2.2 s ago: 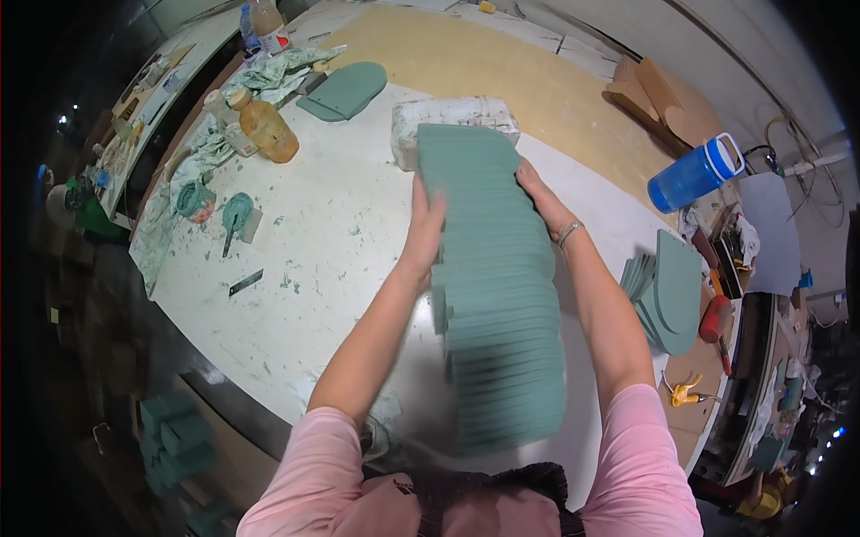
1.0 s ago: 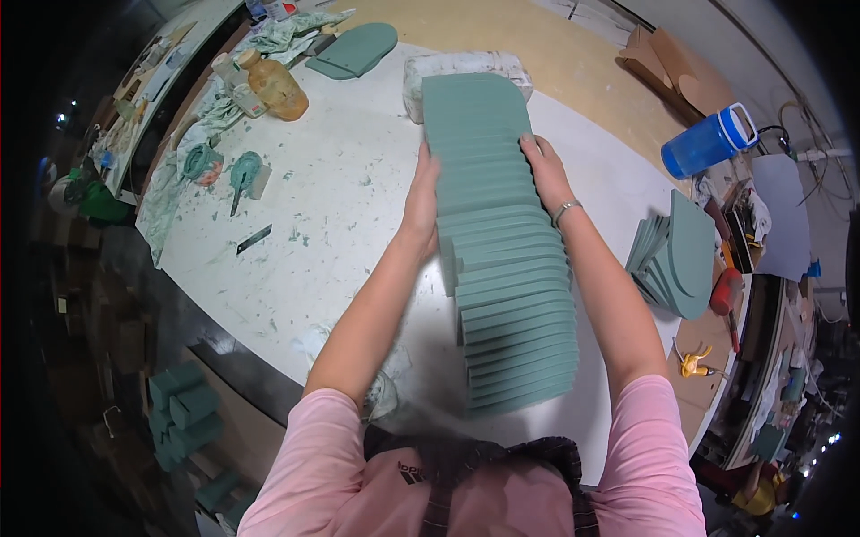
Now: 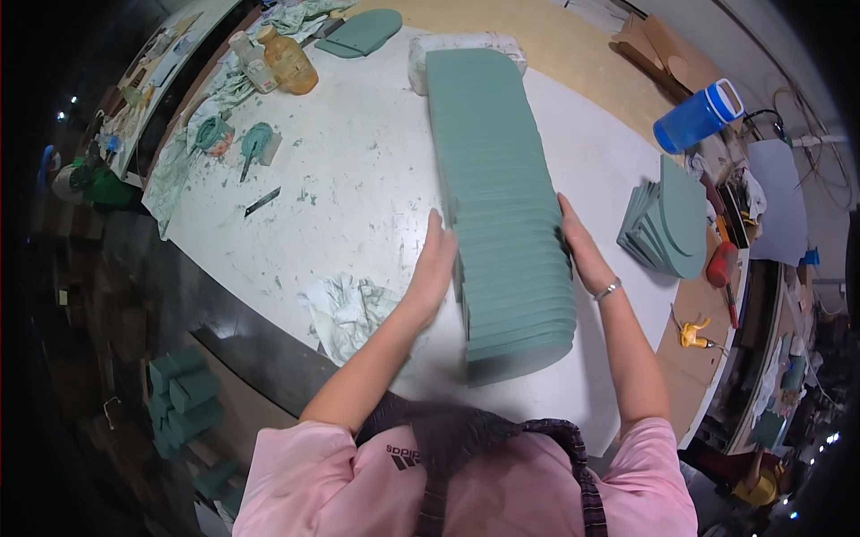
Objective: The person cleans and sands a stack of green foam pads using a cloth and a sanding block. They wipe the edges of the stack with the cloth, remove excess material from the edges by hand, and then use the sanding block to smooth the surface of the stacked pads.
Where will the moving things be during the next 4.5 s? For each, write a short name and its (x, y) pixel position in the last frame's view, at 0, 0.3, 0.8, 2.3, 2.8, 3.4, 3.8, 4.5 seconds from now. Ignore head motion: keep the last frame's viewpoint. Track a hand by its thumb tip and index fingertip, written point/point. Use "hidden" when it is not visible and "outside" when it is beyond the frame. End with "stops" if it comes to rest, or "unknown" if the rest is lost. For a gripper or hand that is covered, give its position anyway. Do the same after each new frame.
green-stained white cloth: (349, 317) (349, 317) (349, 317) (349, 317) (340, 289) (315, 229) (307, 220) (307, 220)
dark gray sanding block: hidden hidden hidden hidden (341, 323) (341, 323) (429, 276) (467, 271)
left hand: (450, 229)/(436, 212) (458, 198)/(469, 193) (450, 197)/(473, 200) (332, 241)/(326, 225) (331, 272)/(340, 260) (323, 226)/(316, 186) (417, 310)/(442, 282) (434, 292)/(470, 277)
right hand: (560, 215)/(564, 196) (531, 222)/(557, 197) (534, 217)/(548, 193) (538, 326)/(559, 289) (547, 331)/(567, 288) (546, 333)/(567, 292) stops

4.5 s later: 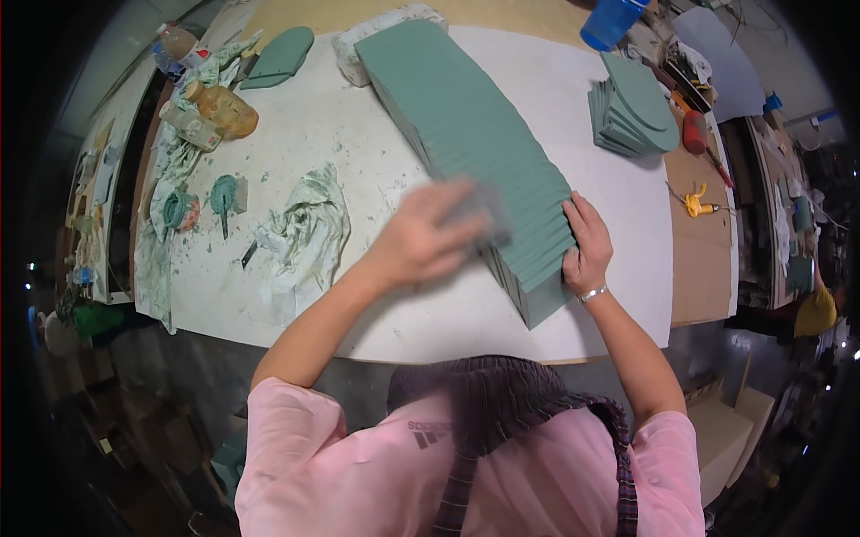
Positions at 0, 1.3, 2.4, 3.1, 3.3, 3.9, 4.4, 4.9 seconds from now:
long stack of green foam pads: (477, 158) (478, 149) (484, 162) (493, 178) (498, 178) (496, 178) (494, 165) (479, 150)
dark gray sanding block: (480, 215) (418, 90) (437, 86) (501, 185) (525, 171) (515, 191) (468, 105) (437, 34)
left hand: (456, 250)/(485, 219) (402, 125)/(426, 94) (438, 108)/(448, 85) (485, 220)/(489, 174) (508, 202)/(508, 154) (506, 228)/(509, 179) (457, 134)/(456, 98) (434, 62)/(427, 37)
right hand: (570, 242)/(570, 204) (572, 246)/(570, 206) (567, 245)/(568, 206) (564, 272)/(583, 194) (564, 265)/(562, 186) (564, 262)/(558, 183) (535, 259)/(554, 178) (544, 267)/(558, 186)

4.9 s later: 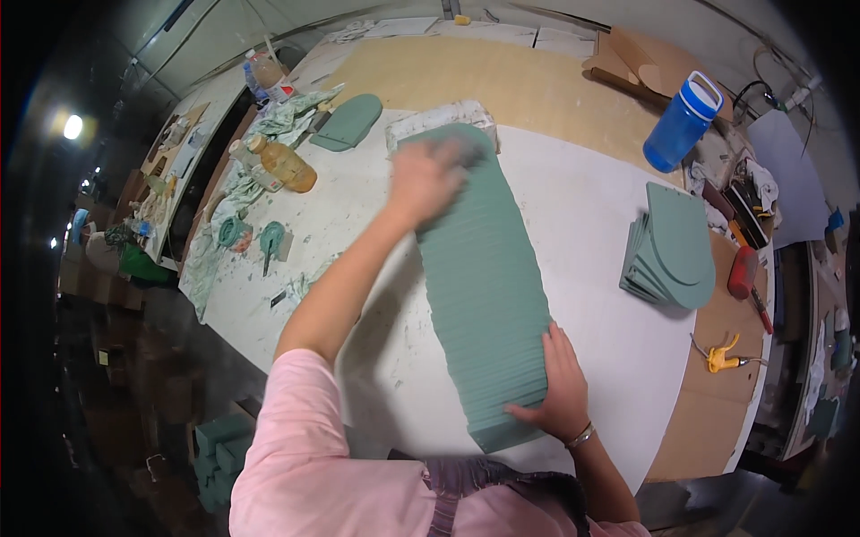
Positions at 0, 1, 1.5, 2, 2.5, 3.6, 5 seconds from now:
long stack of green foam pads: (481, 279) (471, 277) (479, 285) (479, 290) (477, 299) (487, 316) (484, 323)
dark gray sanding block: (460, 152) (368, 145) (398, 192) (433, 203) (435, 219) (456, 203) (428, 258)
left hand: (462, 176)/(460, 146) (382, 161)/(374, 138) (403, 214)/(392, 185) (421, 229)/(443, 198) (418, 241)/(440, 211) (431, 223)/(464, 198) (404, 290)/(429, 252)
right hand: (511, 404)/(548, 333) (510, 404)/(541, 333) (512, 397)/(546, 330) (510, 395)/(547, 328) (532, 350)/(560, 289) (537, 414)/(566, 340) (523, 440)/(560, 367)

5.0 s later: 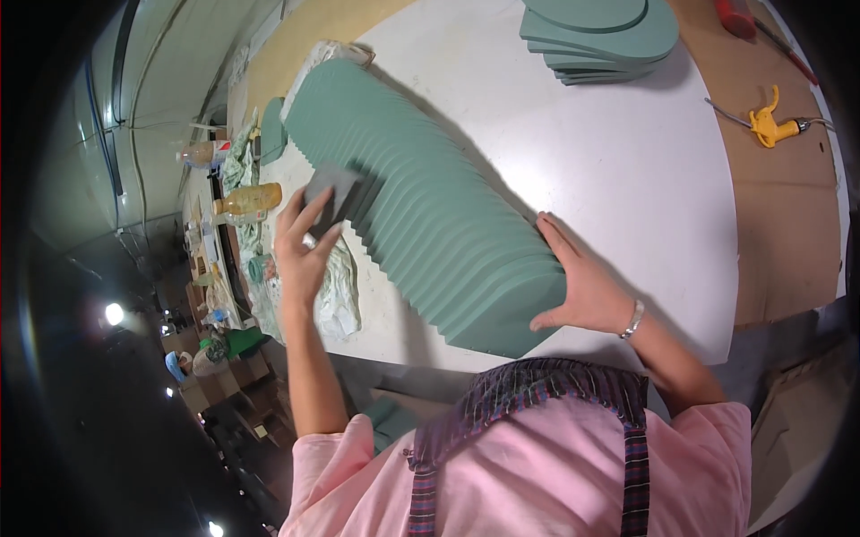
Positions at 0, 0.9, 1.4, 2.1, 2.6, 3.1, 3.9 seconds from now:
long stack of green foam pads: (419, 215) (425, 216) (449, 177) (337, 196) stops
dark gray sanding block: (332, 195) (397, 251) (416, 283) stops
small green-coated sponge: (288, 252) (288, 252) (288, 252) (289, 253) (306, 275) (290, 261) (260, 264)
narrow putty spatula: (287, 270) (287, 270) (287, 270) (291, 269) (294, 268) (250, 286) (262, 271)
left hand: (338, 231)/(328, 191) (406, 286)/(391, 252) (387, 288)/(374, 272) (303, 255)/(296, 257) (307, 266)/(301, 267) (252, 284)/(253, 285) (266, 274)/(270, 275)
right hand: (532, 321)/(545, 216) (531, 294)/(542, 220) (557, 277)/(574, 215) (342, 298)/(339, 275) (316, 277)/(315, 266) (297, 260)/(300, 254) (264, 254)/(267, 256)

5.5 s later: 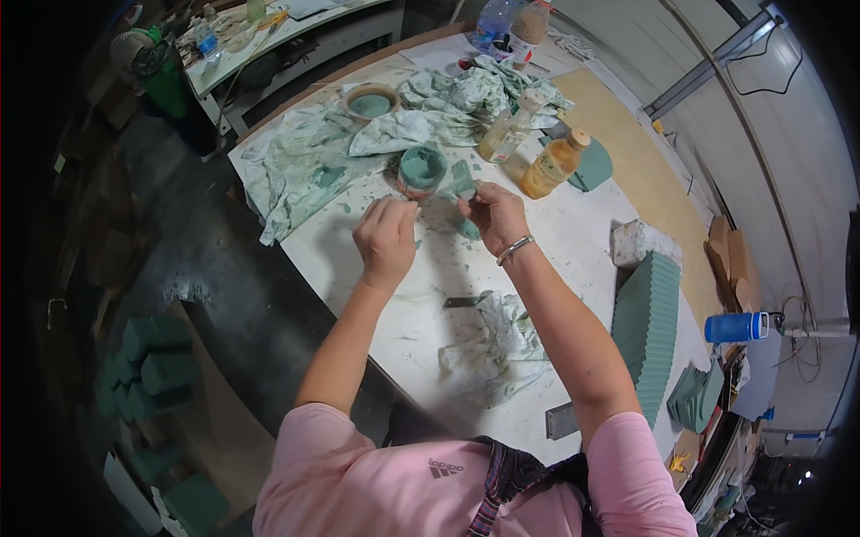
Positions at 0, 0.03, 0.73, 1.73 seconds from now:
small green-coated sponge: (462, 180) (462, 179) (478, 214) (584, 376)
narrow putty spatula: (435, 196) (436, 194) (448, 193) (567, 328)
left hand: (414, 209)/(415, 209) (414, 207)/(414, 208) (430, 203)/(428, 208) (578, 385)/(589, 369)
right hand: (478, 189)/(471, 188) (478, 189)/(471, 188) (495, 222)/(483, 220) (591, 426)/(579, 414)

